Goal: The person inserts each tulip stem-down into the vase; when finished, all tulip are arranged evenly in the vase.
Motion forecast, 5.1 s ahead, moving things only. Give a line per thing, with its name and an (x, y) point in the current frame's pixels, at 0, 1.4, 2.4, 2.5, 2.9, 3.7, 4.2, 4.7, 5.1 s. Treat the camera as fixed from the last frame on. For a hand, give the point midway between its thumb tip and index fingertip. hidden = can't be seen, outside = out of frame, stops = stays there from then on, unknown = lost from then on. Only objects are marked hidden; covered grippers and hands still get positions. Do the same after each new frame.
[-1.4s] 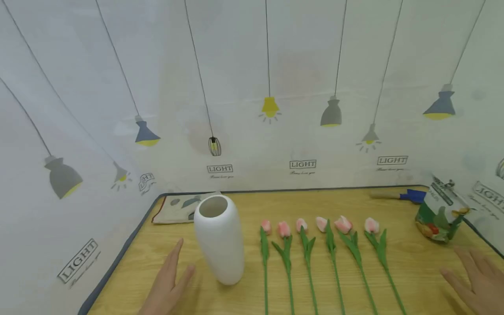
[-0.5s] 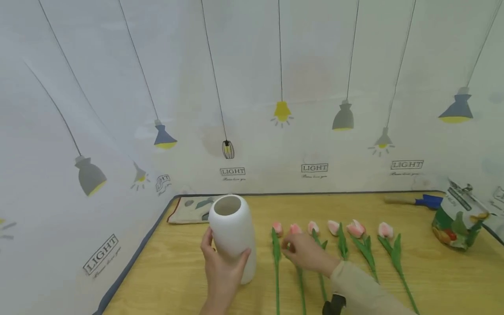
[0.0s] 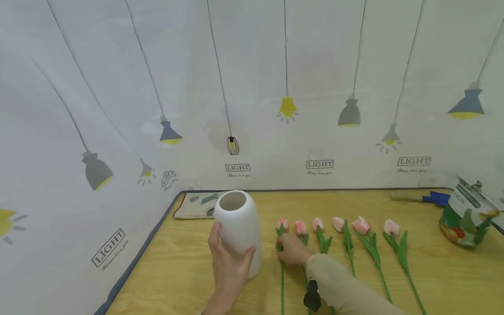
pink tulip: (281, 245) (284, 155) (235, 174) (232, 183) (221, 187) stops
pink tulip: (304, 243) (304, 243) (304, 243) (304, 243) (304, 243) (300, 250) (300, 232) (300, 199) (283, 131)
right hand: (278, 247) (284, 162) (241, 184) (240, 191) (254, 196) (295, 248) (296, 229) (296, 196) (283, 132)

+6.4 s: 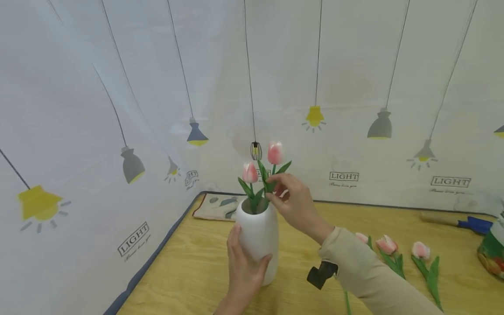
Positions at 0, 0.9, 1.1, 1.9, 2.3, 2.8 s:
pink tulip: (270, 182) (262, 196) stops
pink tulip: (345, 265) (345, 265) (345, 265) (338, 260) (345, 223) hidden
right hand: (267, 186) (320, 214) (338, 239) (331, 261) (335, 222) unknown

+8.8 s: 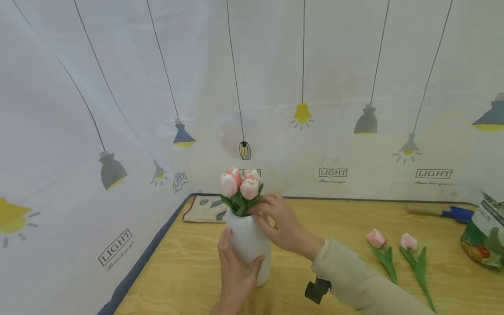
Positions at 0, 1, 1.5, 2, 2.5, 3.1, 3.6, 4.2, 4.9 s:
pink tulip: (247, 201) (257, 191) stops
pink tulip: (387, 261) (386, 262) (379, 258) (344, 174) (290, 117) (239, 187) (244, 202) stops
right hand: (253, 212) (378, 262) (373, 253) (339, 176) (289, 123) (242, 190) (248, 214) (302, 230) (406, 265)

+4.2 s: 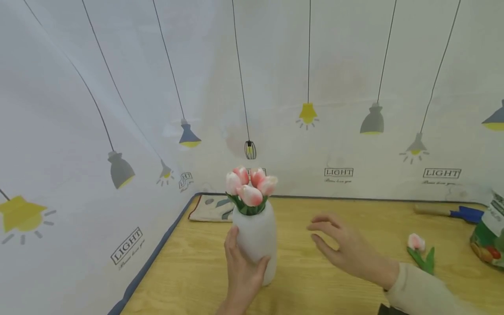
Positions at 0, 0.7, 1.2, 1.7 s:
pink tulip: (425, 263) (426, 268) (402, 233) (352, 123)
right hand: (308, 229) (413, 265) (388, 232) (341, 130)

